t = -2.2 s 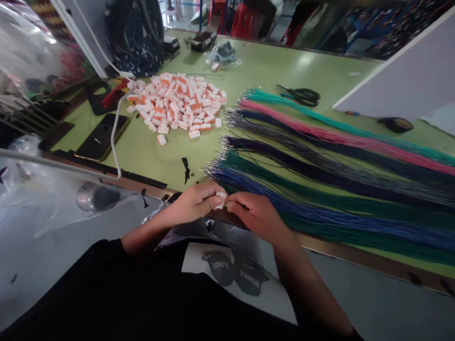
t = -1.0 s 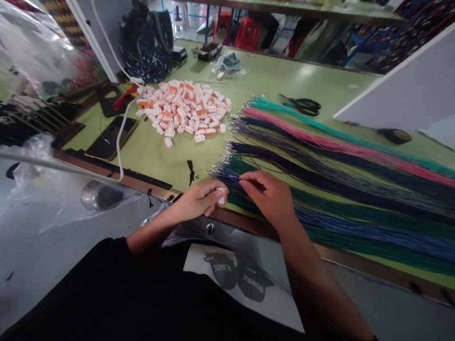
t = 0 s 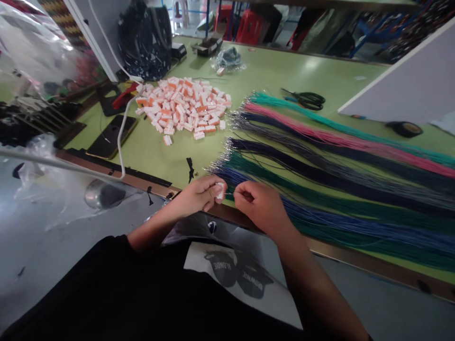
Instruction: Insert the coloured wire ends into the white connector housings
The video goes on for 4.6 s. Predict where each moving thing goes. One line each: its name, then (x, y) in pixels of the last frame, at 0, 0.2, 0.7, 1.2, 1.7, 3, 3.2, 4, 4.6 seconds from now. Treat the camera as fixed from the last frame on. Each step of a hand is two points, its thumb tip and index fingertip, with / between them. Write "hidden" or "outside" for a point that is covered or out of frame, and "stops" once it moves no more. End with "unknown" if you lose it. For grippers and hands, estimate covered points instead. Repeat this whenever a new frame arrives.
dark green wire: hidden hidden hidden (266, 172) (283, 167) (239, 193) (238, 194) (230, 195) hidden
right hand: (237, 194)/(236, 199) (237, 193)/(236, 199) (227, 196)/(225, 202) (269, 174)/(268, 177) (286, 169)/(279, 171) (243, 194)/(240, 202) (241, 193)/(240, 203) (232, 194)/(232, 204) (275, 163)/(270, 170)

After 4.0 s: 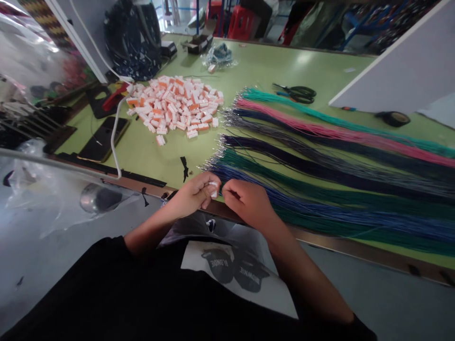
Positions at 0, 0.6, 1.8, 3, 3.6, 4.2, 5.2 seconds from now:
white connector housing: (213, 189) (216, 195) (222, 189) (221, 186) (221, 187) (222, 188) (230, 197)
dark purple wire: hidden (262, 156) (238, 179) (238, 185) (239, 188) (236, 189) hidden
left hand: (218, 184)/(216, 191) (220, 189)/(219, 197) (226, 185)/(225, 191) (225, 179)/(226, 182) (227, 179)/(227, 185) (230, 180)/(226, 188) (234, 194)/(233, 202)
right hand: (226, 191)/(227, 201) (268, 158)/(264, 165) (240, 182)/(237, 179) (241, 184)/(240, 190) (244, 187)/(241, 194) (240, 188)/(239, 194) (307, 145)/(295, 148)

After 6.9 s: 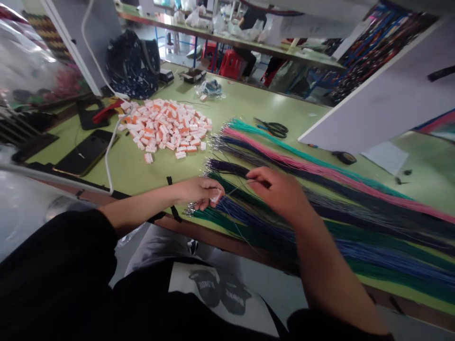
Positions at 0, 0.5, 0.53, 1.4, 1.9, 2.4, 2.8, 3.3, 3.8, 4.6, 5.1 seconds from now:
grey wire: (247, 180) (229, 193) (230, 193) (226, 190) (232, 190) (228, 192) (225, 191) (221, 191) hidden hidden hidden
dark navy wire: hidden hidden hidden hidden hidden hidden hidden hidden hidden (273, 147) (271, 156)
right hand: (249, 181)/(246, 178) (229, 195)/(219, 190) (230, 193)/(220, 191) (229, 190)/(221, 188) (234, 189)/(233, 195) (231, 190)/(231, 197) (226, 191)/(226, 196) (222, 193)/(222, 198) (263, 164)/(258, 168) (271, 148)/(265, 144) (274, 163)/(269, 164)

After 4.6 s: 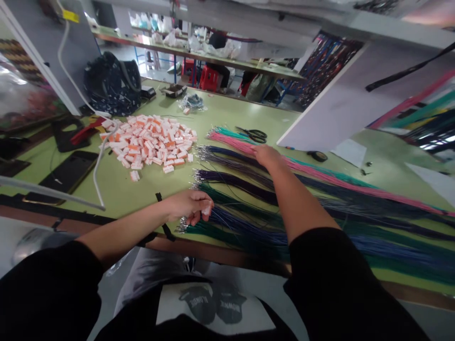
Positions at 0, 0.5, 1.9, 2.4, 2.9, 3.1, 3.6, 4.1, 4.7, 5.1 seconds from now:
dark navy wire: (255, 152) (254, 162) (238, 135) (285, 167) (288, 174) (289, 177) (260, 185) (213, 197) (223, 203) (223, 204)
right hand: (253, 153)/(248, 150) (258, 167)/(254, 168) (238, 137)/(233, 140) (285, 169)/(280, 170) unknown

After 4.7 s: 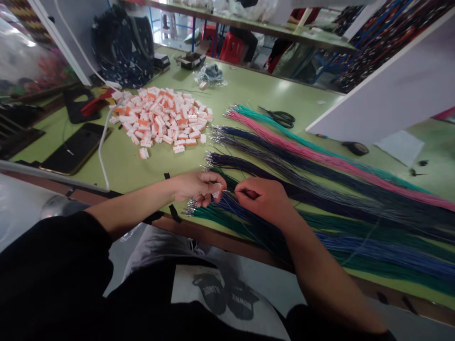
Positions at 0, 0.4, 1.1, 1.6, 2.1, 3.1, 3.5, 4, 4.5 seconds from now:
pink wire: hidden hidden hidden hidden hidden (312, 152) (344, 142) stops
right hand: (239, 192)/(236, 197) (238, 192)/(237, 199) (234, 189)/(234, 198) (228, 190)/(228, 197) (227, 188)/(226, 195) (311, 152)/(306, 153) (355, 138)/(341, 139) unknown

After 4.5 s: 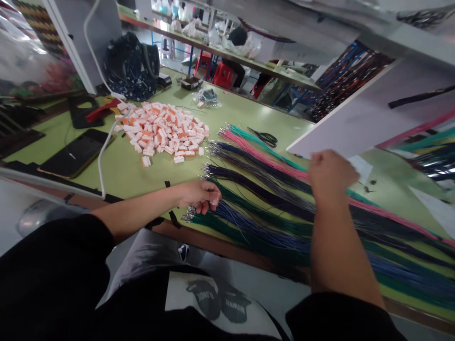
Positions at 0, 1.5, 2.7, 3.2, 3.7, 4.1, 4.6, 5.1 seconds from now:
pink wire: (313, 161) (288, 209) (289, 210) (291, 210) (301, 209) (283, 211) (287, 209) (285, 214)
right hand: (314, 156)/(307, 162) (230, 194)/(226, 199) (225, 199)/(224, 204) (226, 197)/(224, 201) (230, 198)/(228, 200) (286, 158)/(283, 157) (284, 164)/(281, 164) (291, 160)/(286, 161)

